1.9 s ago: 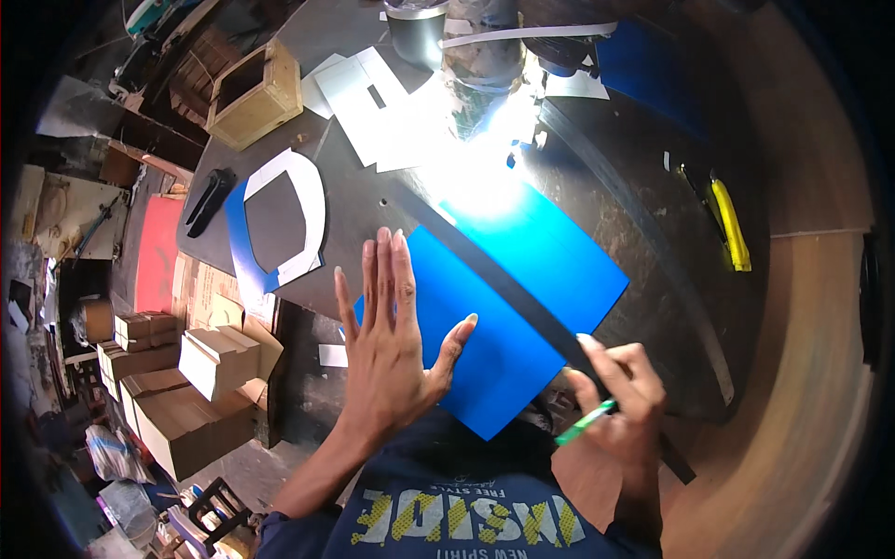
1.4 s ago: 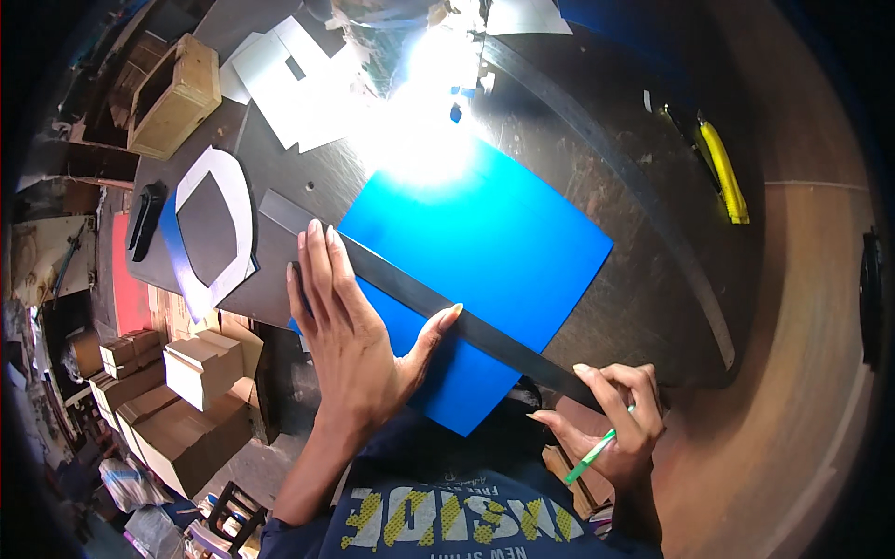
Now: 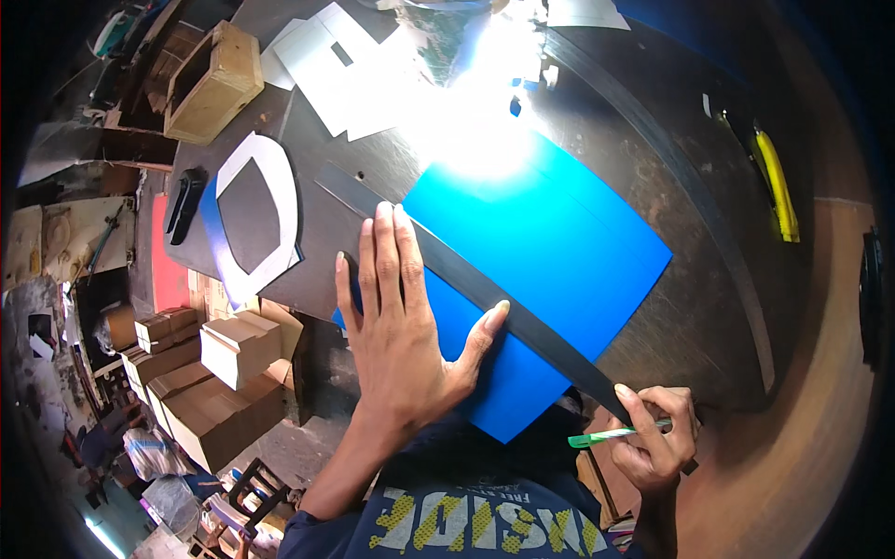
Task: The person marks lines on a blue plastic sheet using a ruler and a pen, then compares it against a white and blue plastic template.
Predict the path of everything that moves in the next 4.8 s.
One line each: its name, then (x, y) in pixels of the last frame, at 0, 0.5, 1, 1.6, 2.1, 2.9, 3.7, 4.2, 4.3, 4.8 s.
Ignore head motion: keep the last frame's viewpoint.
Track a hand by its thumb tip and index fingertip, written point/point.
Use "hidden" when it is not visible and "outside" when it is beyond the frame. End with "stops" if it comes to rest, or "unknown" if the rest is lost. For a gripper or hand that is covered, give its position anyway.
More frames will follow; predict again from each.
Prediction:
dark metal ruler: (503, 309) (515, 324) (515, 323) (514, 322) (507, 312) (495, 295) (496, 298) (500, 306) stops
green and white pen: (615, 433) (611, 434) (612, 432) (614, 430) (732, 358) (570, 210) (569, 228) (670, 323) (667, 334) (655, 358)
left hand: (491, 306)/(399, 216) (501, 322)/(395, 216) unknown
right hand: (626, 423)/(625, 385) (615, 414)/(619, 386) (617, 414)/(624, 386) (614, 416)/(622, 385) (731, 350)/(689, 360) (494, 234)/(502, 217) (486, 243)/(494, 231) (602, 328)/(619, 312) (597, 343)/(614, 325) (585, 344)/(601, 328)

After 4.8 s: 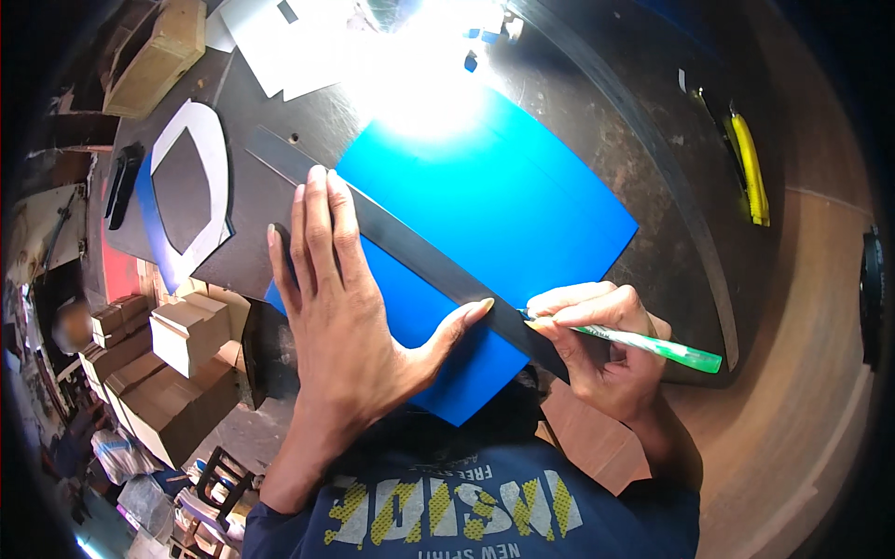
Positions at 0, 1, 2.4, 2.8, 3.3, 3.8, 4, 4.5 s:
dark metal ruler: (453, 282) (460, 267) (461, 207) (604, 188) (672, 186) (692, 207) stops
green and white pen: (622, 337) (501, 191) hidden hidden (770, 300) (516, 424) (383, 375) (408, 382)
left hand: (466, 303)/(339, 175) (485, 306)/(343, 179) (507, 274)/(355, 192) (472, 270)/(446, 106) (357, 271)/(357, 265) (364, 383)/(361, 364) (343, 389)/(346, 375) unknown
right hand: (545, 321)/(563, 304) (423, 194)/(411, 181) (584, 378)/(616, 358) (703, 287)/(718, 282) (769, 290)/(763, 285) (475, 423)/(466, 415) (372, 398)/(364, 385) (388, 401)/(384, 393)

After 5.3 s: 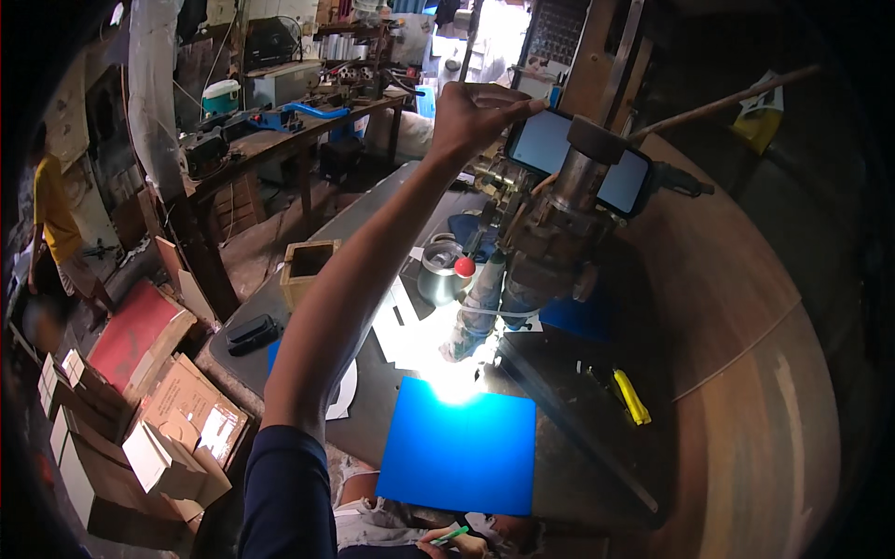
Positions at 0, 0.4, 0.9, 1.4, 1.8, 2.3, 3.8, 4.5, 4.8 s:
dark metal ruler: (573, 425) (573, 425) (573, 425) (573, 425) (573, 425) (573, 425) (573, 425) (585, 381) (598, 377)
green and white pen: (449, 537) (446, 535) (466, 534) (568, 496) (670, 407) (614, 240) (640, 430) (644, 456) (654, 439)
left hand: (545, 107)/(521, 97) (538, 101)/(518, 96) (543, 110)/(521, 97) (537, 118)/(514, 94) (455, 243)/(434, 218) (392, 398)/(385, 387) (350, 467)/(344, 466) (377, 476)/(358, 473) (326, 453)/(325, 421)
right hand: (427, 545)/(430, 540) (424, 544)/(430, 540) (444, 541)/(450, 535) (553, 491)/(548, 486) (659, 365)/(672, 324) (623, 231)/(624, 156) (613, 433)/(626, 413) (633, 445)/(641, 454) (635, 431)/(644, 428)

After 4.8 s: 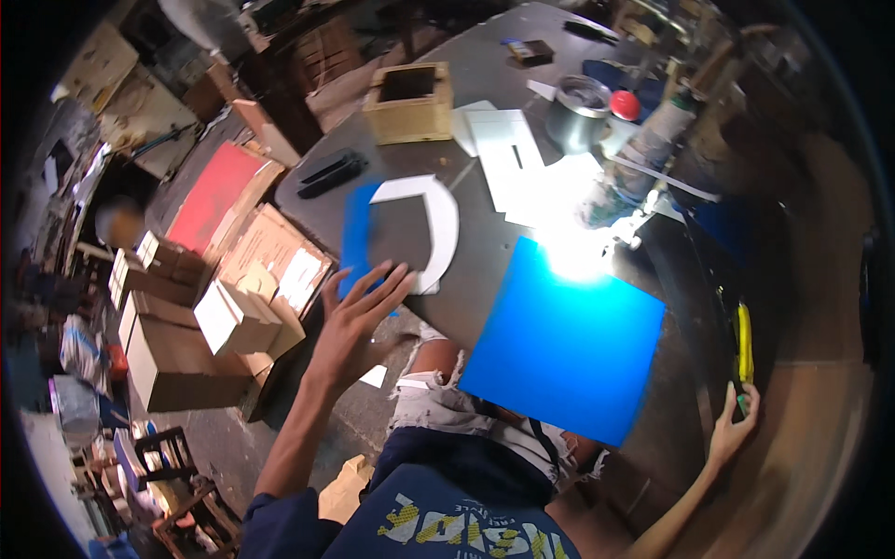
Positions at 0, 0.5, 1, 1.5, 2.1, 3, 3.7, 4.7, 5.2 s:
blue plastic sheet: (565, 342) (565, 342) (565, 342) (565, 342) (565, 342) (565, 342) (594, 343) (575, 382) (575, 382)
steel ruler with markings: (680, 307) (672, 315) (690, 365) (638, 430) (622, 433) (671, 363) (685, 353) (621, 396) (608, 402)
green and white pen: (743, 402) (714, 390) (742, 471) (736, 442) (733, 447) (752, 461) (743, 476) (714, 431) (665, 446)
white and blue template: (399, 235) (505, 373) (515, 376) (525, 374) (528, 376) (386, 265) (383, 236) stops
left hand: (397, 321)/(401, 282) (437, 355)/(432, 342) (455, 370)/(451, 362) (467, 365)/(461, 361) (468, 367)/(460, 362) (318, 268)/(316, 265) (561, 377)/(544, 282) (515, 354)/(546, 327) (521, 369)/(544, 353)
right hand: (730, 383)/(738, 383) (691, 379)/(707, 384) (734, 446)/(736, 473) (709, 432)/(730, 440) (705, 435)/(727, 441) (740, 438)/(743, 461) (739, 446)/(735, 475) (691, 412)/(707, 427) (631, 419)/(660, 400)

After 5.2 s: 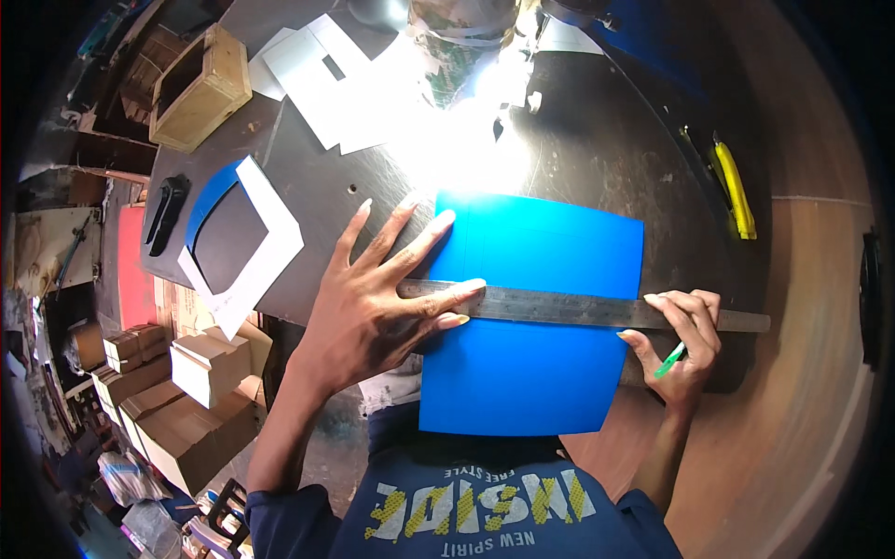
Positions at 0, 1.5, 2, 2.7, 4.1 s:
green and white pen: (674, 356) (668, 371) (671, 371) (675, 370) (660, 266)
left hand: (456, 320)/(476, 291) (434, 305)/(449, 288) (448, 313)/(467, 292) (448, 317)/(466, 295) unknown
right hand: (622, 329)/(653, 295) (621, 332)/(643, 304) (625, 329)/(648, 303) (627, 330)/(650, 303) (583, 294)/(605, 274)

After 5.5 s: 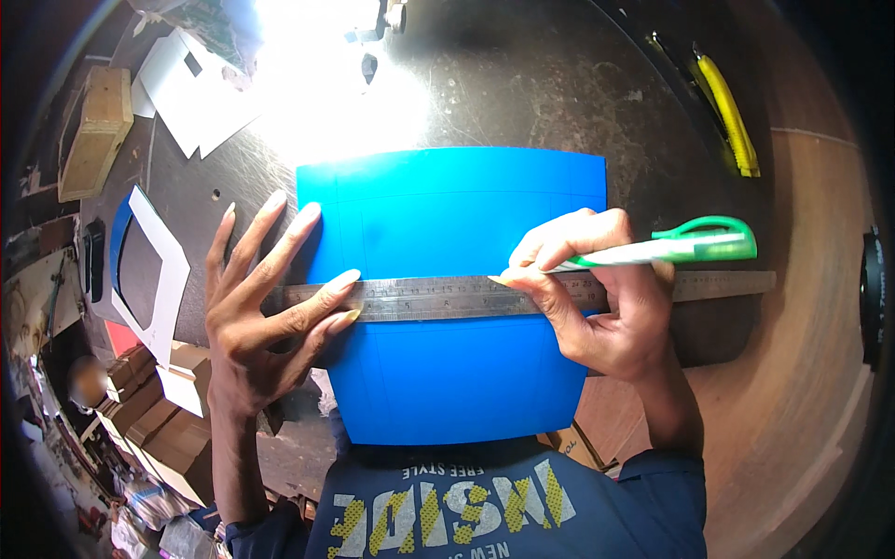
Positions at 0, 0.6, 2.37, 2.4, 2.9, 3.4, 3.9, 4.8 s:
blue plastic sheet: (456, 296) (456, 301) (437, 210) stops
steel ruler with markings: hidden (526, 302) (519, 312) (518, 312) (497, 322) (485, 329) (507, 319) (506, 323)
green and white pen: (636, 253) (687, 265) (646, 378) (645, 378) (646, 381) (748, 328) (619, 251) (625, 267)
right hand: (519, 274)/(539, 262) (671, 286)/(680, 250) (590, 327)/(614, 291) (590, 327)/(614, 291) (592, 329)/(614, 291) (758, 300)/(724, 267) (517, 300)/(540, 275) (516, 302)/(536, 285)

